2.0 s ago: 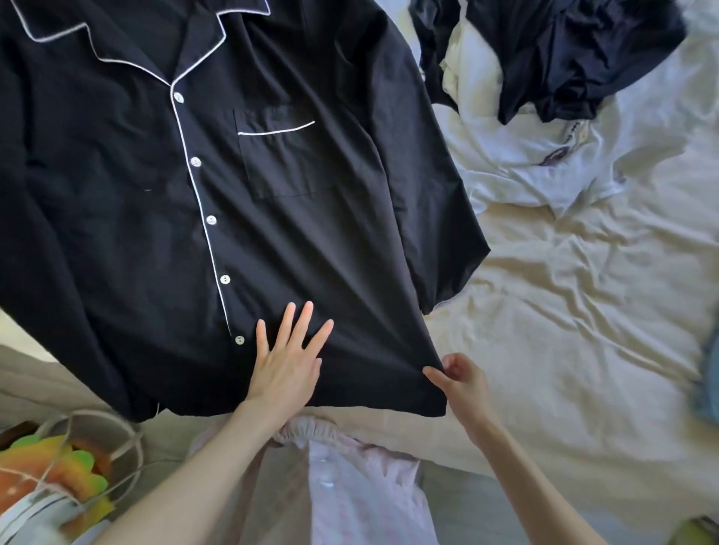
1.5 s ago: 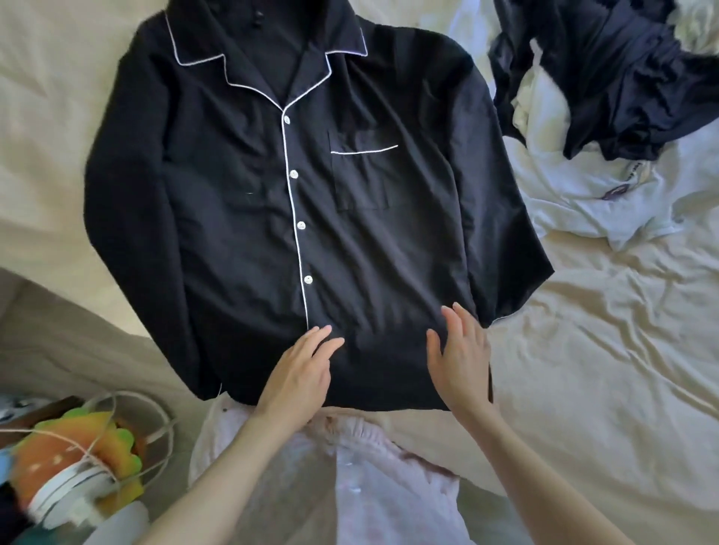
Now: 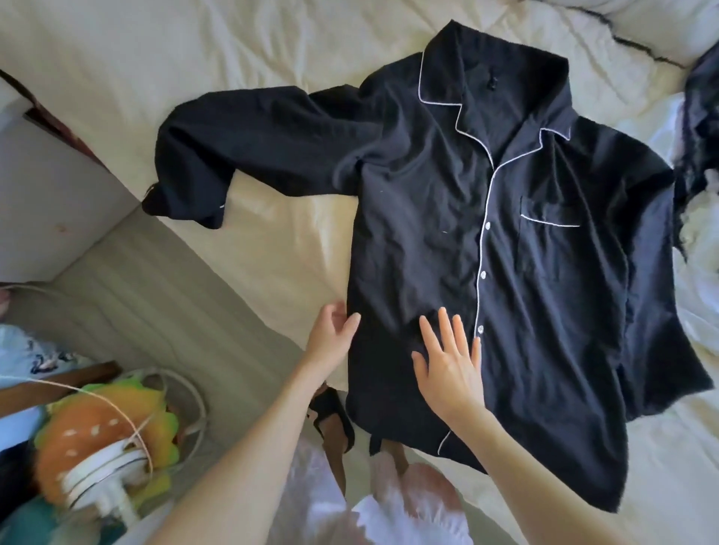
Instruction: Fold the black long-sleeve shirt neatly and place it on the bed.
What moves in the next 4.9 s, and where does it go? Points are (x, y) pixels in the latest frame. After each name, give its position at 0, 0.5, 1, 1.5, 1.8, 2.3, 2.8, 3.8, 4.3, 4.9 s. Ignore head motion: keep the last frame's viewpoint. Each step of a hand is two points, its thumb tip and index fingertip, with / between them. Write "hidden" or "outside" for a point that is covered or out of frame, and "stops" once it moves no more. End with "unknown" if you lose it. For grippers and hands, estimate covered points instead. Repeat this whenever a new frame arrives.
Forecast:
black long-sleeve shirt with white piping: (483, 258) (484, 258) (482, 257) (480, 257) (479, 258) (475, 260) (475, 258) (502, 267) (519, 263) (487, 261)
left hand: (357, 311)/(347, 302) (368, 357)/(360, 362) (352, 379)/(355, 367) (349, 371)/(335, 379) (309, 401)/(310, 400) (264, 398)/(265, 406) (216, 204)/(146, 171) (409, 279)/(365, 236) (518, 272)/(513, 286) (459, 303)/(465, 260)
right hand: (416, 348)/(424, 313) (434, 362)/(442, 327) (433, 362)/(438, 326) (434, 366)/(438, 328) (433, 368)/(440, 330) (419, 383)/(424, 343) (364, 279)/(376, 234) (507, 334)/(526, 297) (563, 317)/(542, 313) (562, 301)/(565, 305)

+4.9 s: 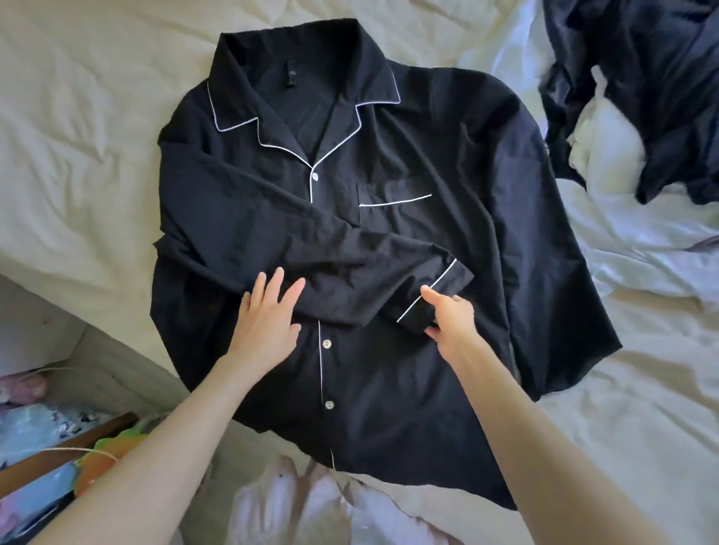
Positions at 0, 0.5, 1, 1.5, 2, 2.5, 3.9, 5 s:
black long-sleeve shirt with white piping: (348, 258) (348, 257) (336, 268) (283, 237) (260, 220) (275, 229) (337, 256) (339, 258)
left hand: (296, 319)/(297, 273) (309, 338)/(313, 313) (182, 282)/(166, 248) (168, 271)/(165, 257) (132, 272)/(133, 261) (131, 241)/(127, 237) (433, 352)/(431, 338) (460, 353)/(456, 352)
right hand: (420, 284)/(425, 288) (495, 337)/(505, 333) (292, 203)/(302, 197) (171, 137)/(196, 138) (192, 109)/(184, 107) (283, 177)/(291, 175) (598, 315)/(607, 335) (523, 375)/(519, 382)

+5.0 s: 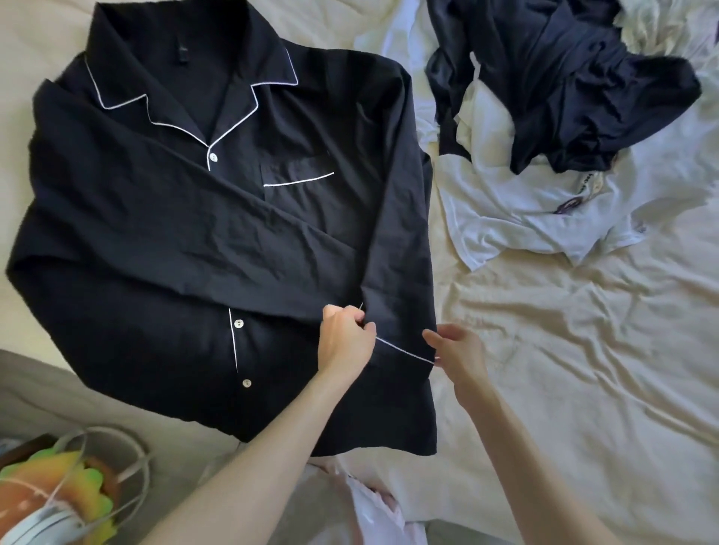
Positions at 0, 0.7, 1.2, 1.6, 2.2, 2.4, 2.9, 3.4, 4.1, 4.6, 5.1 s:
black long-sleeve shirt with white piping: (242, 236) (219, 242) (213, 230) (256, 230) (251, 206) (244, 205) (244, 220) (230, 234) (211, 238) (227, 241) (220, 266)
left hand: (366, 318)/(363, 318) (122, 300)/(119, 294) (154, 227)/(161, 212) (298, 97)/(297, 78) (316, 53)/(319, 51) (316, 63)/(308, 57) (191, 221)/(186, 204) (106, 300)/(105, 298) (46, 313)/(19, 289) (79, 364)/(87, 361) (119, 451)/(117, 446)
right hand: (424, 332)/(422, 340) (216, 328)/(225, 337) (305, 241)/(304, 245) (377, 163)/(371, 184) (367, 188)/(373, 176) (368, 182)/(375, 193) (298, 270)/(300, 269) (190, 333)/(188, 340) (170, 345)/(179, 327) (182, 358)/(181, 316) (257, 414)/(255, 379)

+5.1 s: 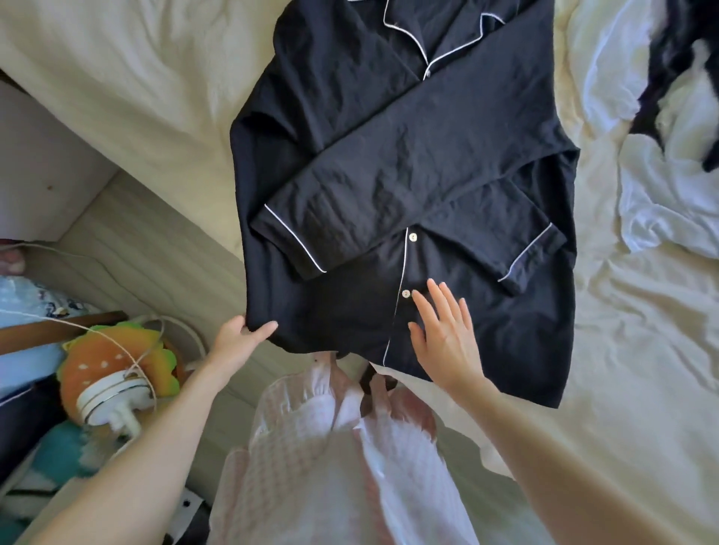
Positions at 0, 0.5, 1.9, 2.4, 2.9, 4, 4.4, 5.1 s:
black long-sleeve shirt with white piping: (413, 180) (412, 200) (463, 119) (430, 64) (426, 45) (415, 65) (415, 65) (420, 69)
left hand: (273, 325)/(266, 321) (262, 377)/(262, 374) (192, 84)/(189, 90) outside outside (270, 67)/(255, 42) (240, 118)/(219, 103) (241, 125)/(245, 138)
right hand: (416, 325)/(418, 294) (556, 359)/(575, 362) (709, 162)/(707, 165) outside outside (556, 134)/(567, 130) (524, 166)/(544, 149) (397, 169)/(398, 136)

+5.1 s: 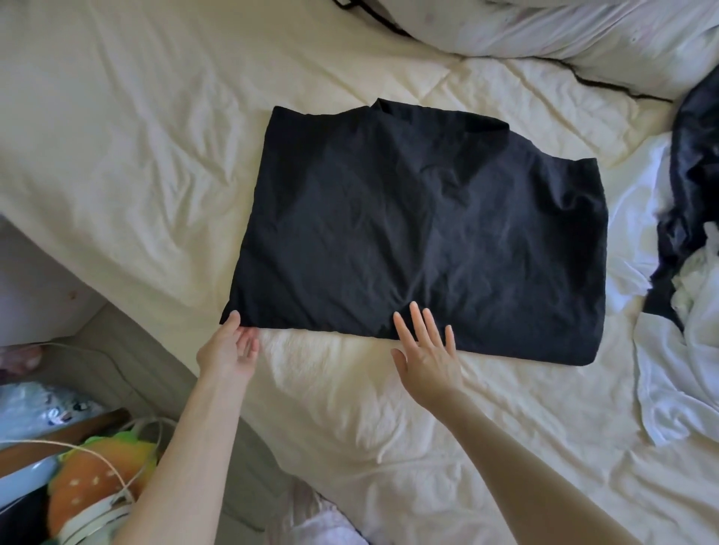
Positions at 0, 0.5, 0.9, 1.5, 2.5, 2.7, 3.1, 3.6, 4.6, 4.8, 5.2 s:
black long-sleeve shirt with white piping: (421, 236) (443, 234) (478, 224) (484, 239) (498, 248) (488, 303) (483, 356) (474, 362) (490, 354) (488, 356) (490, 403)
left hand: (241, 312)/(244, 318) (326, 254)/(324, 264) (602, 303)/(592, 296) (525, 350)/(542, 326) (435, 318)/(423, 299) (414, 380)/(402, 356) (403, 432)/(390, 401) (474, 396)/(484, 339) (430, 403)/(413, 370) (420, 425)/(406, 411) (410, 482)/(401, 481)
right hand: (395, 345)/(397, 309) (455, 305)/(436, 307) (639, 335)/(601, 326) (584, 323)/(582, 335) (581, 347)/(587, 358) (563, 425)/(574, 439) (581, 469)/(580, 465) (537, 298)/(536, 299) (568, 454)/(559, 459) (556, 473)/(548, 475) (561, 539)/(562, 541)

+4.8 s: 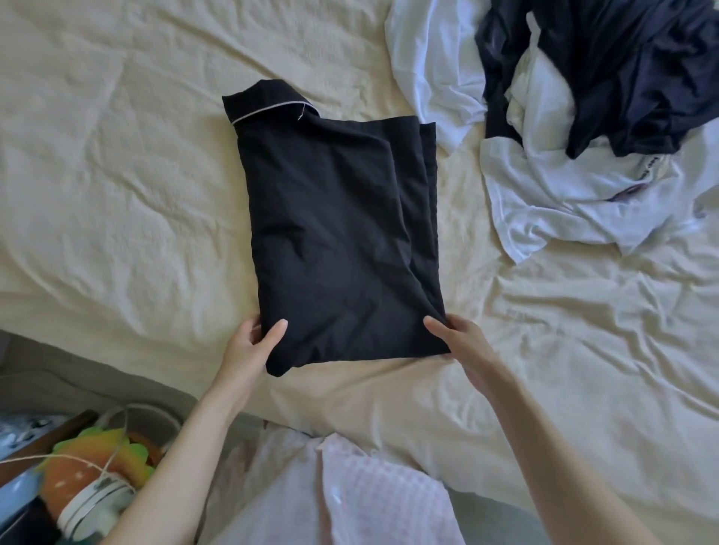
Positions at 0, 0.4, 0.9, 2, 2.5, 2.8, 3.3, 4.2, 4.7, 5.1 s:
black long-sleeve shirt with white piping: (343, 236) (348, 279) (346, 225) (338, 200) (339, 202) (341, 207) (472, 313) outside outside outside
left hand: (284, 321)/(277, 314) (280, 372)/(279, 374) (248, 230)/(247, 235) (295, 191)/(292, 155) (262, 188)/(261, 185) (252, 186)/(242, 174) (346, 262)/(341, 249) outside outside outside
right hand: (425, 318)/(422, 323) (431, 370)/(436, 371) (458, 229)/(464, 231) (376, 199)/(383, 167) (415, 177)/(418, 192) (421, 185)/(422, 184) (593, 298)/(589, 293) outside outside outside

